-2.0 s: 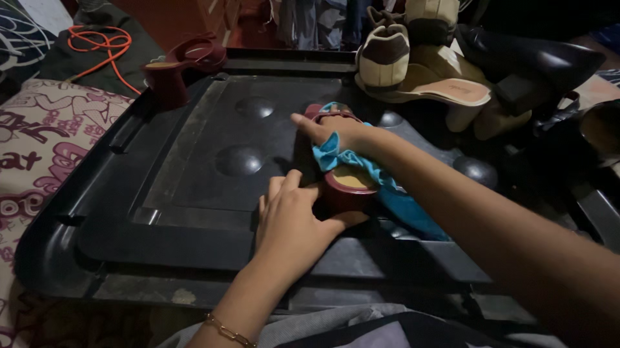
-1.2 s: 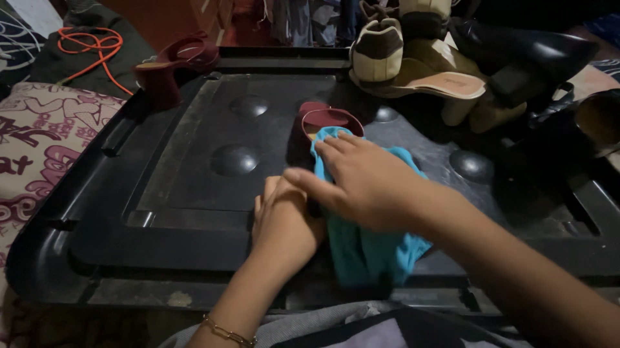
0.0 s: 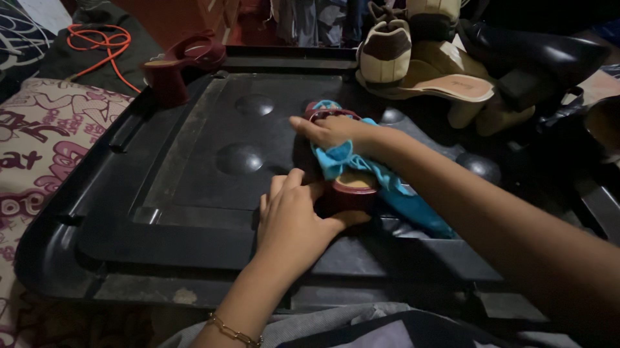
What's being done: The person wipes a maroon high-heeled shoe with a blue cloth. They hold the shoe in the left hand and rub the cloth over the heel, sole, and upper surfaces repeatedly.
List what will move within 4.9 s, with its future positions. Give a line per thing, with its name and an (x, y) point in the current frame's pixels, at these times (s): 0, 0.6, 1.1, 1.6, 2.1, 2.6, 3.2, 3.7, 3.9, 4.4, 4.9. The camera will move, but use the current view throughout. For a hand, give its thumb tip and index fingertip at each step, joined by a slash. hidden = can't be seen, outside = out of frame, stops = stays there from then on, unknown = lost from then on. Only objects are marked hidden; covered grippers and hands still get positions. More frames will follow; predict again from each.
maroon high-heeled shoe: (341, 164) (336, 153) (337, 152) (335, 160) (335, 158) (336, 155) (334, 156) (336, 158) (337, 161) (336, 151) (333, 150)
blue cloth: (383, 180) (375, 227) (377, 227) (383, 182) (381, 187) (391, 233) (380, 204) (374, 165) (371, 162) (387, 234) (389, 203)
left hand: (365, 224)/(329, 199) (332, 215)/(325, 200) (331, 220)/(322, 196) (367, 219)/(321, 212) (363, 226)/(320, 216) (351, 220)/(330, 197) (337, 214)/(323, 192) (361, 211)/(326, 189) (360, 219)/(329, 203) (336, 221)/(326, 189) (359, 204)/(321, 149)
right hand: (301, 123)/(307, 133) (327, 207)/(344, 159) (327, 186)/(307, 162) (312, 141)/(304, 132) (315, 155)/(293, 139) (356, 192)/(335, 164) (327, 146)/(331, 153) (309, 121)/(316, 128) (312, 131)/(320, 139) (326, 176)/(334, 142) (328, 144)/(321, 147)

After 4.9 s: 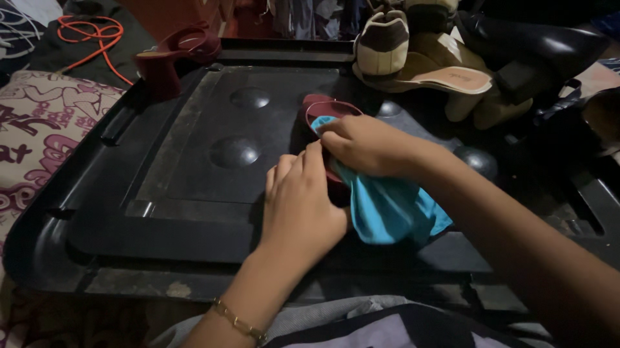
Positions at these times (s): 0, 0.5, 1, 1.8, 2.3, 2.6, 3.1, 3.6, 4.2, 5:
maroon high-heeled shoe: (331, 143) (318, 142) (333, 129) (324, 137) (324, 136) (328, 133) (322, 137) stops
blue cloth: (387, 196) (391, 196) (481, 131) (408, 160) (396, 165) (405, 153) (394, 169) (402, 163) (431, 166) (392, 159)
left hand: (357, 198)/(319, 142) (341, 146)/(304, 116) (270, 119)/(257, 108) (314, 187)/(273, 135) (311, 191)/(273, 136) (311, 190)/(272, 134) (310, 190)/(272, 137) (307, 193)/(272, 139) (309, 194)/(275, 140) (305, 197)/(275, 142)
right hand: (327, 136)/(319, 140) (387, 122)/(348, 108) (509, 45)/(498, 35) (377, 108)/(373, 83) (386, 109)/(391, 85) (416, 87)/(403, 98) (348, 113)/(346, 90) (346, 147)/(314, 115) (394, 121)/(375, 91) (390, 130)/(361, 98)

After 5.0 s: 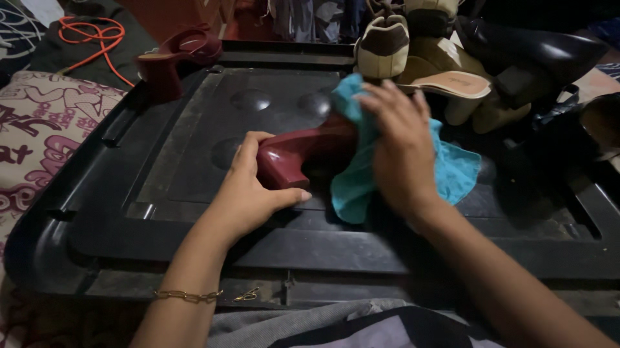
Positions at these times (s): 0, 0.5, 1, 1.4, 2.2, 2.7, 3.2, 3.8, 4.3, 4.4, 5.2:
maroon high-heeled shoe: (320, 140) (322, 137) (323, 138) (330, 135) (322, 137) (327, 131) (316, 138) (324, 138) (321, 138) (320, 138) (330, 127)
blue cloth: (392, 159) (404, 149) (410, 155) (388, 162) (424, 161) (378, 159) (410, 161) (422, 161) (422, 163) (421, 164) (379, 151)
left hand: (305, 198)/(276, 142) (307, 194)/(276, 138) (307, 194)/(275, 139) (301, 191)/(269, 129) (306, 192)/(276, 141) (306, 189)/(265, 129) (307, 194)/(268, 147) (310, 192)/(270, 146) (311, 192)/(270, 146) (310, 192)/(269, 145) (296, 186)/(264, 131)
right hand: (391, 131)/(362, 99) (391, 108)/(401, 94) (389, 112)/(388, 83) (303, 170)/(272, 135) (391, 112)/(375, 89) (283, 159)/(256, 143) (363, 118)/(339, 114) (404, 110)/(388, 93) (375, 117)/(361, 107) (371, 117)/(358, 107) (274, 160)/(266, 150)

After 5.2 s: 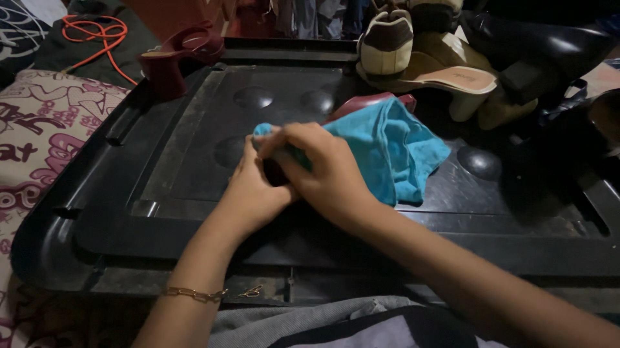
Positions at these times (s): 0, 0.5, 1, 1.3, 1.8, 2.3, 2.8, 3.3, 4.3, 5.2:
maroon high-heeled shoe: (333, 126) (333, 129) (330, 131) (328, 132) (292, 169) (334, 132) (335, 133) (322, 125) stops
blue cloth: (383, 150) (395, 162) (400, 165) (399, 164) (367, 173) (380, 180) (394, 184) (378, 176) (372, 181) (371, 176)
left hand: (300, 185)/(268, 130) (306, 187)/(277, 142) (311, 187)/(274, 143) (306, 175)/(274, 141) (273, 142)/(273, 141) (220, 124)/(246, 129) (277, 143)/(277, 143) (267, 160)/(259, 139) (287, 168)/(269, 152) (279, 170)/(267, 152)
right hand: (277, 159)/(269, 149) (301, 167)/(297, 165) (315, 169)/(316, 156) (315, 182)/(312, 164) (329, 147)/(314, 123) (267, 200)/(250, 174) (305, 227)/(271, 213) (278, 167)/(266, 114) (284, 155)/(265, 129) (270, 150)/(264, 117)

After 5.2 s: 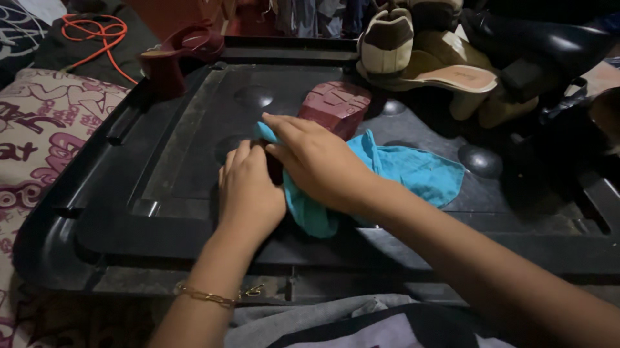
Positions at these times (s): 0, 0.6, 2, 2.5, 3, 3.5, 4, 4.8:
maroon high-heeled shoe: (320, 124) (321, 123) (323, 124) (321, 124) (310, 137) (322, 125) (326, 127) (314, 134)
blue cloth: (373, 174) (380, 178) (383, 164) (400, 177) (370, 129) (385, 158) (396, 167) (346, 163)
left hand: (281, 169)/(268, 151) (300, 177)/(281, 161) (308, 182)/(262, 141) (309, 190)/(286, 150) (321, 189)/(281, 153) (310, 182)/(280, 167) (325, 188)/(295, 160) (320, 177)/(283, 150)
right hand: (272, 149)/(265, 115) (299, 156)/(289, 124) (282, 128)/(294, 132) (294, 136)/(320, 146) (312, 98)/(313, 87) (295, 149)/(286, 129) (326, 154)/(321, 139) (289, 125)/(306, 118)

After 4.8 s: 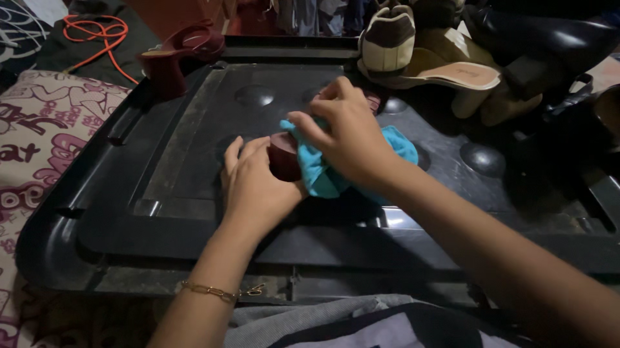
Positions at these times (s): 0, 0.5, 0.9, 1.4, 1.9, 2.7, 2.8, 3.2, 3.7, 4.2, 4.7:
maroon high-heeled shoe: (315, 133) (326, 127) (332, 130) (329, 131) (297, 148) (324, 130) (325, 131) (329, 128) (330, 129) (328, 132) (332, 127)
blue cloth: (347, 162) (376, 166) (363, 162) (380, 176) (326, 145) (366, 186) (356, 190) (366, 172) (374, 176) (349, 158) (369, 173)
left hand: (320, 176)/(283, 149) (317, 180)/(284, 157) (302, 171)/(277, 144) (312, 177)/(281, 164) (303, 160)/(276, 147) (306, 179)/(279, 152) (309, 176)/(283, 155) (275, 159)/(275, 155) (300, 177)/(273, 158) (292, 163)/(275, 148) (296, 175)/(268, 154)
right hand: (289, 125)/(306, 117) (317, 165)/(306, 134) (285, 157)/(280, 121) (308, 175)/(287, 150) (310, 131)/(289, 85) (332, 182)/(293, 160) (335, 161)/(296, 144) (275, 159)/(250, 132) (303, 174)/(274, 150) (304, 141)/(278, 96) (291, 165)/(272, 145)

